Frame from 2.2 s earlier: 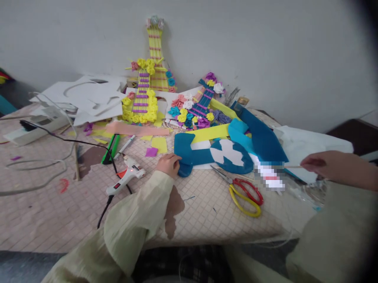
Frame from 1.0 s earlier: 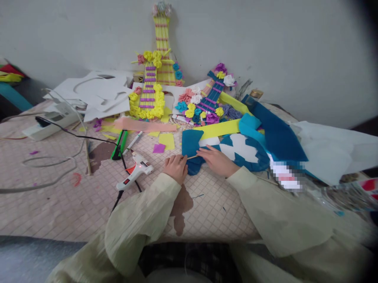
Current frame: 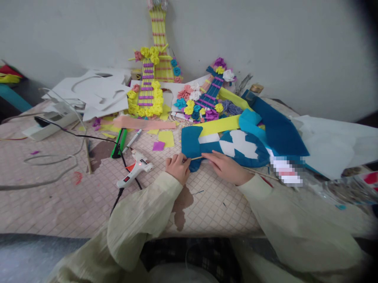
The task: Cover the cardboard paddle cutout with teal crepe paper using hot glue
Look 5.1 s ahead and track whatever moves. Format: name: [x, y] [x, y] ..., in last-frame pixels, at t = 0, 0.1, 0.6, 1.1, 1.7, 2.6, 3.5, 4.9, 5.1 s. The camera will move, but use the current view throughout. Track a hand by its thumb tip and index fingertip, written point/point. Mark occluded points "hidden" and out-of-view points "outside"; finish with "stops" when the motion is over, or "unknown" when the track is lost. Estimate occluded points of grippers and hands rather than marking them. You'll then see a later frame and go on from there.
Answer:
thin wooden stick: [201, 158] [201, 158] [201, 160] [202, 161] [203, 163] [201, 164] [211, 165] [224, 172] [224, 172]
left hand: [187, 167]/[191, 161] [187, 168]/[192, 162] [189, 167]/[194, 162] [190, 170]/[194, 164] [189, 170]/[195, 166] [189, 166]/[195, 160] [195, 167]/[195, 161] [194, 167]/[199, 163] [194, 167]/[199, 161]
right hand: [211, 162]/[199, 156] [211, 162]/[200, 156] [209, 164]/[199, 157] [211, 167]/[199, 161] [210, 169]/[201, 165] [206, 166]/[202, 165] [216, 164]/[212, 167] [224, 180]/[221, 176] [225, 180]/[221, 176]

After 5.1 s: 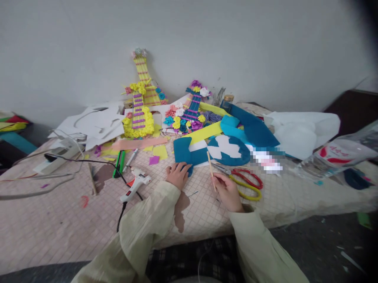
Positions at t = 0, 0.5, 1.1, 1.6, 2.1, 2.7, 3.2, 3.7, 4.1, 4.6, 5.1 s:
teal paper-covered cardboard paddle: [211, 153] [209, 153] [210, 153] [210, 153] [208, 152] [208, 151] [208, 147] [208, 139] [237, 101] [219, 90] [214, 100]
thin wooden stick: [211, 171] [211, 173] [188, 165] [151, 176] stops
left hand: [187, 172]/[191, 167] [187, 172]/[191, 166] [179, 183]/[180, 180] [151, 233]/[156, 225] [180, 235]/[188, 227] [177, 240]/[185, 231] [180, 231]/[187, 223] [187, 184]/[190, 177] [177, 153]/[183, 156] [184, 151]/[186, 154] unknown
right hand: [213, 178]/[211, 176] [212, 179]/[210, 176] [192, 174]/[191, 171] [181, 172]/[183, 177] [196, 165]/[196, 164] [199, 157]/[199, 156] [203, 146]/[199, 147] [202, 134]/[199, 136] [204, 132]/[214, 143] [191, 145]/[192, 148] [186, 156]/[188, 160]

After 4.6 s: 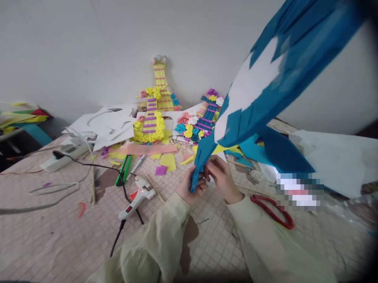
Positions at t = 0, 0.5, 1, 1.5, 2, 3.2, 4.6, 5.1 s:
teal paper-covered cardboard paddle: [248, 102] [241, 113] [253, 133] [252, 135] [249, 131] [256, 134] [225, 74] outside
right hand: [208, 163]/[209, 166] [201, 176]/[203, 179] [202, 179]/[203, 181] [201, 181]/[202, 183] [203, 179]/[202, 183] [204, 178]/[204, 182] [161, 187]/[170, 199] [125, 210]/[138, 225]

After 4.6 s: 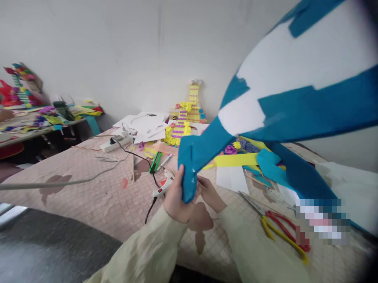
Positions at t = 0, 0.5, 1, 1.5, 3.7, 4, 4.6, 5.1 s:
teal paper-covered cardboard paddle: [257, 106] [148, 79] [140, 86] [207, 97] [218, 142] [224, 143] [225, 139] [222, 140]
white hot glue gun: [165, 184] [166, 187] [174, 188] [250, 198] [245, 173] stops
left hand: [182, 167]/[188, 176] [119, 166]/[123, 174] [111, 167]/[115, 176] [161, 160]/[163, 168] [219, 187]/[230, 208] [212, 179]/[212, 188] [210, 180]/[209, 184] [211, 182]/[208, 186]
right hand: [191, 177]/[195, 189] [159, 189]/[167, 204] [172, 188]/[173, 199] [244, 197]/[240, 196] [234, 176]/[234, 180] [235, 174]/[236, 176] [233, 175]/[234, 177] [231, 175]/[233, 177]

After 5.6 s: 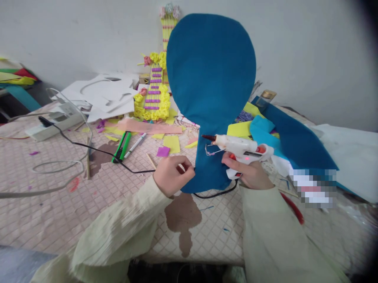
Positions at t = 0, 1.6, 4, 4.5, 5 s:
teal paper-covered cardboard paddle: [211, 102] [231, 79] [232, 85] [236, 85] [238, 95]
white hot glue gun: [239, 149] [236, 162] [236, 163] [232, 162] [228, 162]
left hand: [191, 168]/[191, 174] [184, 157]/[186, 153] [184, 158]/[186, 153] [183, 157]/[185, 153] [181, 156]/[183, 150]
right hand: [223, 159]/[224, 159] [220, 176]/[215, 167] [217, 179]/[225, 189] unknown

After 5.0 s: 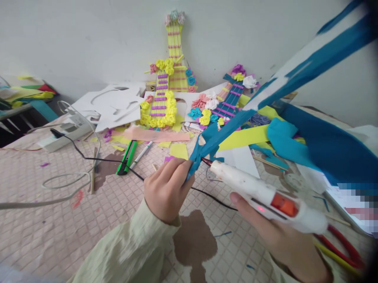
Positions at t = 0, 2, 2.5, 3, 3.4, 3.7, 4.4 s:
teal paper-covered cardboard paddle: [263, 98] hidden hidden outside [339, 151] [359, 154] [337, 152]
thin wooden stick: [157, 167] hidden [256, 223] hidden hidden hidden [277, 276]
white hot glue gun: [263, 197] [165, 196] [155, 184] stops
left hand: [191, 172]/[193, 165] [32, 267]/outside [113, 226]/[105, 222] [230, 257]/[230, 245] [228, 250]/[228, 239] [227, 249]/[227, 238] [223, 251]/[224, 238]
right hand: [241, 197]/[232, 202] [170, 188]/[171, 187] [247, 207]/[246, 208] unknown

